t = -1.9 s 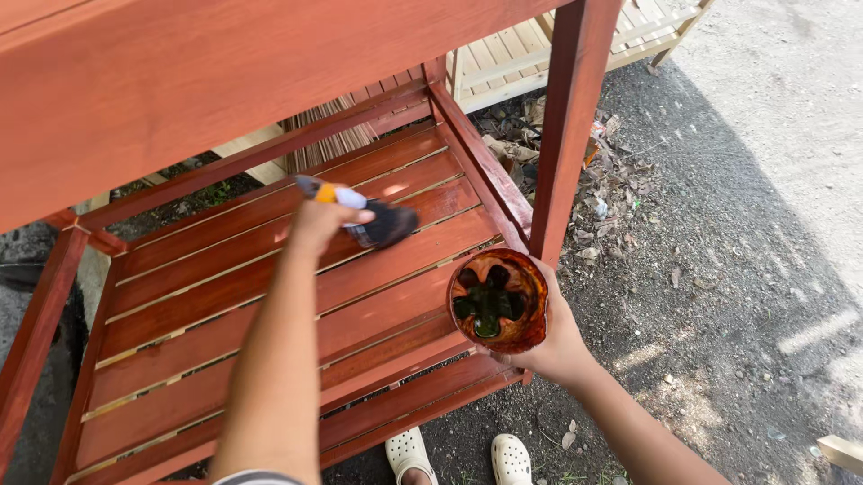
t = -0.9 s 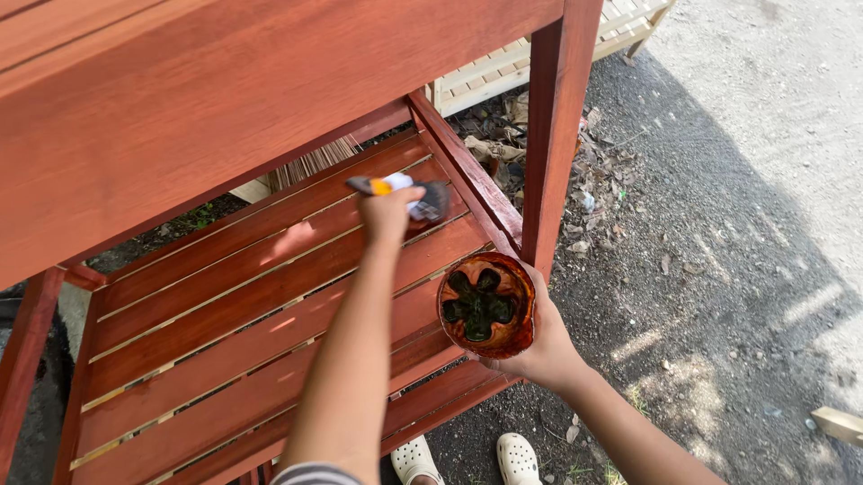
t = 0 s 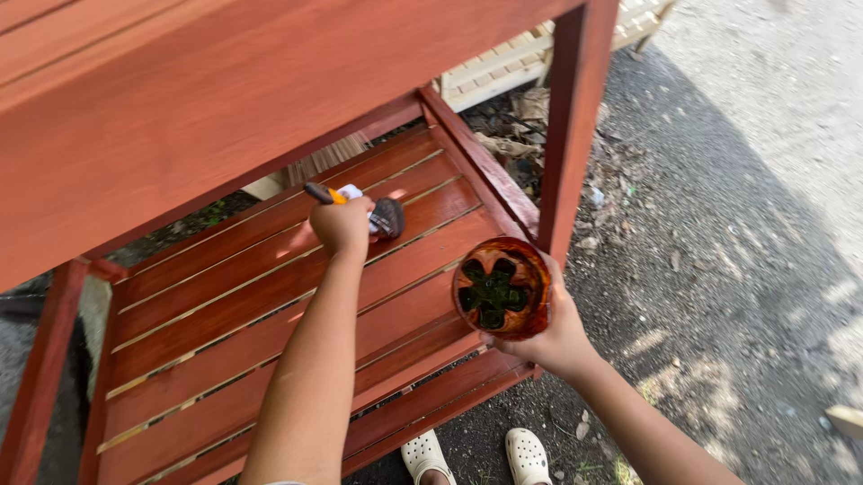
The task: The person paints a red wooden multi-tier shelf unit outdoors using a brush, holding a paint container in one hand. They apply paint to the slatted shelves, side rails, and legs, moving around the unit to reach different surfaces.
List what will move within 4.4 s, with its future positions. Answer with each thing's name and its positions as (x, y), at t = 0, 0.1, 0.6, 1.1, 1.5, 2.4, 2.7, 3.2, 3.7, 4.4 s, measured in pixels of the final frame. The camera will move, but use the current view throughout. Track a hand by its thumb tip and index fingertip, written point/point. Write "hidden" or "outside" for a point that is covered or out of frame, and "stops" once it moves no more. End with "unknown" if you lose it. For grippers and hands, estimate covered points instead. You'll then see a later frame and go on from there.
paintbrush with black and orange handle: (353, 202) (317, 226) (255, 259) (412, 173) (204, 290) (380, 232) (202, 338) (266, 289) (442, 204) (471, 194)
cut plastic bottle paint container: (502, 287) (499, 286) (504, 293) (516, 294) (498, 296) (527, 305) (502, 310) (545, 304) (556, 301) (573, 305)
left hand: (370, 198)/(356, 203) (332, 221)/(317, 227) (272, 248)/(257, 251) (425, 168)/(406, 167) (220, 278)/(200, 287) (392, 229)/(379, 233) (216, 326)/(200, 331) (280, 277)/(277, 283) (457, 194)/(450, 200) (483, 185)/(479, 191)
right hand: (487, 342)/(513, 255) (483, 339)/(515, 252) (492, 348)/(518, 252) (510, 349)/(535, 253) (489, 353)/(512, 261) (516, 357)/(534, 271) (502, 366)/(514, 267) (529, 355)/(555, 266) (535, 351)/(569, 265) (553, 356)/(588, 262)

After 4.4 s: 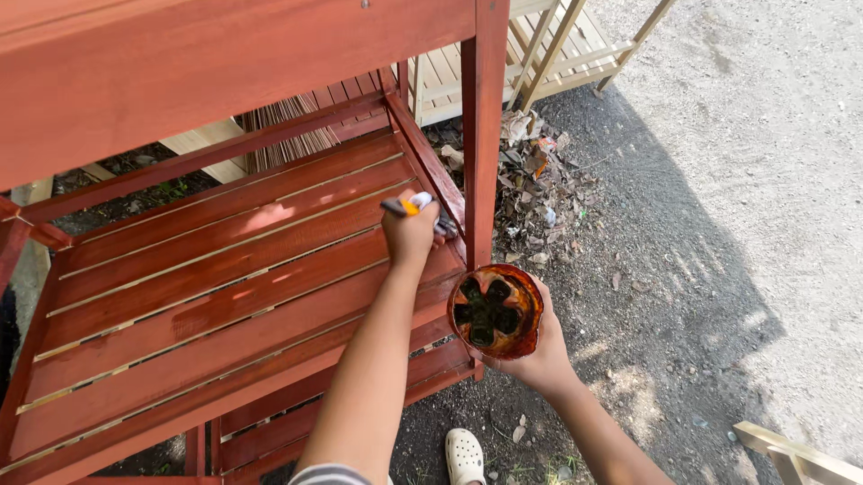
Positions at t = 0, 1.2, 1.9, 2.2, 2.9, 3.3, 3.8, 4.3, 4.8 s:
paintbrush with black and orange handle: (422, 207) (252, 268) (62, 365) (201, 292) (73, 345) (249, 304) (63, 344) (84, 357) (114, 343)
cut plastic bottle paint container: (495, 311) (405, 289) (304, 286) (352, 243) (345, 259) (314, 261) (302, 275) (281, 286) (261, 292)
left hand: (434, 201)/(429, 206) (265, 263)/(258, 264) (83, 348)/(74, 350) (220, 282)/(215, 286) (96, 340)/(65, 324) (249, 313)/(244, 296) (73, 341)/(70, 341) (97, 354)/(93, 348) (115, 357)/(112, 335)
right hand: (473, 356)/(511, 275) (389, 336)/(420, 265) (290, 334)/(326, 249) (332, 286)/(372, 222) (329, 302)/(365, 238) (301, 306)/(333, 243) (290, 321)/(323, 250) (272, 334)/(300, 258) (251, 339)/(278, 262)

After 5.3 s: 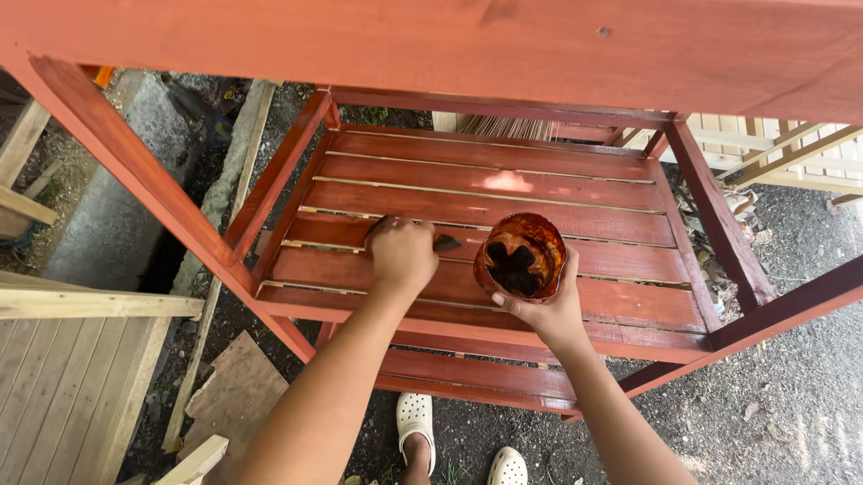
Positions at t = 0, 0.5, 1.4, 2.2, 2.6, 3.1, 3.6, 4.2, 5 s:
paintbrush with black and orange handle: (429, 242) (340, 203) (394, 210) (591, 223) (331, 192) (533, 206) (362, 180) (388, 196) (634, 191)
cut plastic bottle paint container: (520, 259) (547, 276) (554, 263) (696, 322) (654, 301) (650, 301) (609, 271) (627, 298) (685, 341)
left hand: (419, 246)/(422, 237) (344, 209)/(340, 206) (396, 213)/(392, 206) (608, 235)/(592, 225) (343, 203)/(326, 188) (533, 202)/(546, 190) (372, 191)/(359, 172) (387, 197)/(389, 188) (658, 194)/(643, 194)
right hand: (496, 296)/(544, 243) (523, 313)/(568, 263) (527, 297)/(579, 249) (656, 353)/(724, 317) (618, 333)/(689, 293) (612, 330)/(684, 288) (575, 302)/(641, 263) (591, 328)/(655, 289) (642, 368)/(723, 332)

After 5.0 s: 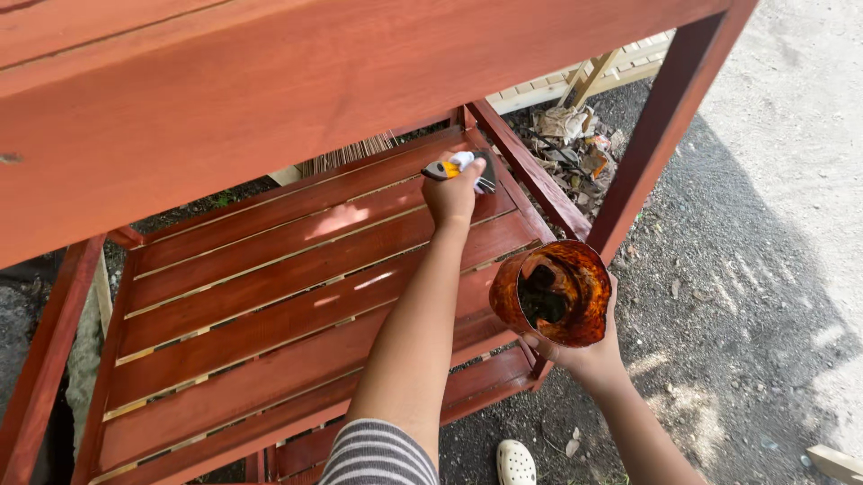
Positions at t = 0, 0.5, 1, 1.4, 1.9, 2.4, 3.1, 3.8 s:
paintbrush with black and orange handle: (461, 166) (341, 191) (131, 260) (144, 242) (314, 179) (382, 166) hidden hidden
cut plastic bottle paint container: (552, 294) (487, 255) (426, 267) (431, 262) (456, 266) (511, 280) (509, 275) (412, 265)
left hand: (481, 159)/(470, 165) (354, 194)/(342, 188) (150, 267)/(122, 254) (139, 251)/(125, 238) (308, 183)/(309, 178) (394, 166)/(383, 158) (373, 93)/(357, 82) (118, 169)/(93, 157)
right hand: (527, 340)/(579, 269) (465, 298)/(491, 247) (409, 313)/(448, 246) (413, 309)/(451, 236) (435, 314)/(479, 240) (485, 328)/(542, 249) (482, 321)/(543, 245) (394, 316)/(433, 235)

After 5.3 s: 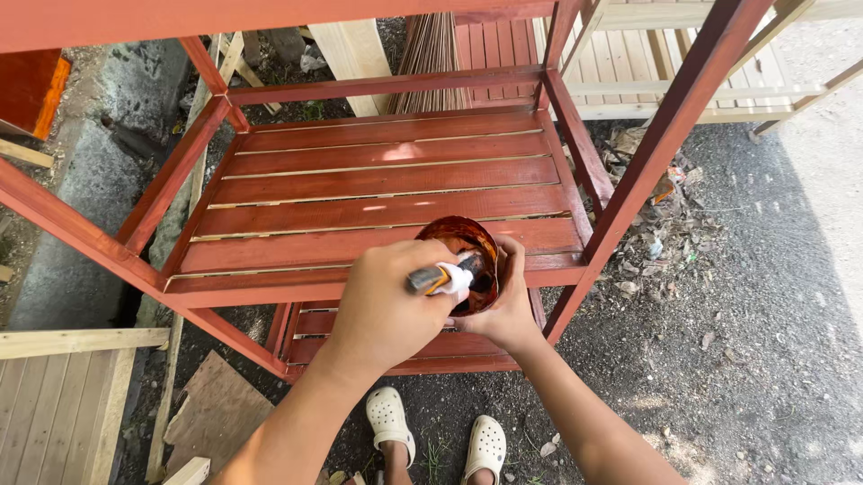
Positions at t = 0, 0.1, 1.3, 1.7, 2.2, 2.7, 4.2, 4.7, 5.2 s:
paintbrush with black and orange handle: (452, 276) (448, 270) (413, 285) (341, 252) (217, 250) (426, 239) (243, 255) (429, 232) (436, 234)
cut plastic bottle paint container: (465, 259) (467, 259) (521, 276) (541, 291) (496, 285) (526, 285) (467, 264) (569, 277) (642, 293)
left hand: (454, 292)/(455, 267) (458, 287)/(451, 264) (406, 289)/(410, 278) (353, 247)/(343, 242) (222, 255)/(214, 241) (435, 240)/(422, 232) (234, 260)/(232, 248) (440, 228)/(430, 229) (454, 228)/(442, 222)
right hand: (443, 319)/(488, 236) (443, 321)/(486, 238) (496, 321)/(535, 253) (516, 331)/(558, 275) (466, 330)/(513, 266) (493, 325)/(541, 275) (439, 307)/(486, 254) (541, 321)/(583, 267) (619, 338)/(655, 282)

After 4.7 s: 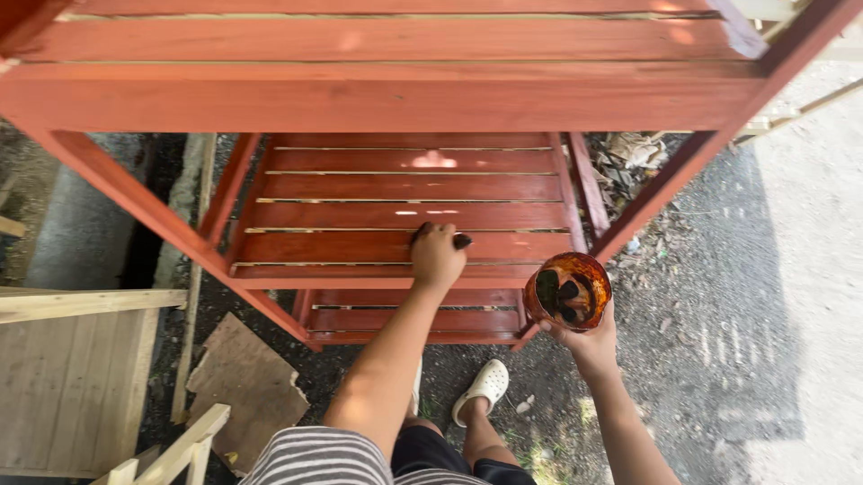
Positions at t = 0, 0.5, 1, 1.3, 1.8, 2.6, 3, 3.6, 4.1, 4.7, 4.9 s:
paintbrush with black and orange handle: (453, 240) (459, 242) (520, 237) (485, 231) (530, 232) (253, 246) (388, 275) (542, 268) (283, 270) (236, 277) (261, 285)
cut plastic bottle paint container: (568, 292) (620, 307) (623, 310) (639, 314) (631, 320) (561, 332) (579, 335) (627, 339) (542, 336) (502, 369) (498, 372)
left hand: (462, 237)/(454, 237) (475, 239)/(464, 232) (539, 238)/(528, 228) (500, 229)/(491, 220) (540, 227)/(528, 224) (263, 250)/(247, 243) (389, 276)/(383, 266) (555, 273)/(544, 265) (296, 268)/(282, 263) (239, 280)/(232, 270) (275, 285)/(264, 278)
right hand: (544, 325)/(579, 284) (600, 341)/(630, 299) (603, 345)/(629, 297) (618, 350)/(646, 303) (610, 355)/(639, 310) (534, 365)/(572, 325) (556, 369)/(587, 325) (608, 373)/(634, 330) (526, 374)/(551, 325) (481, 407)/(515, 350) (480, 412)/(513, 352)

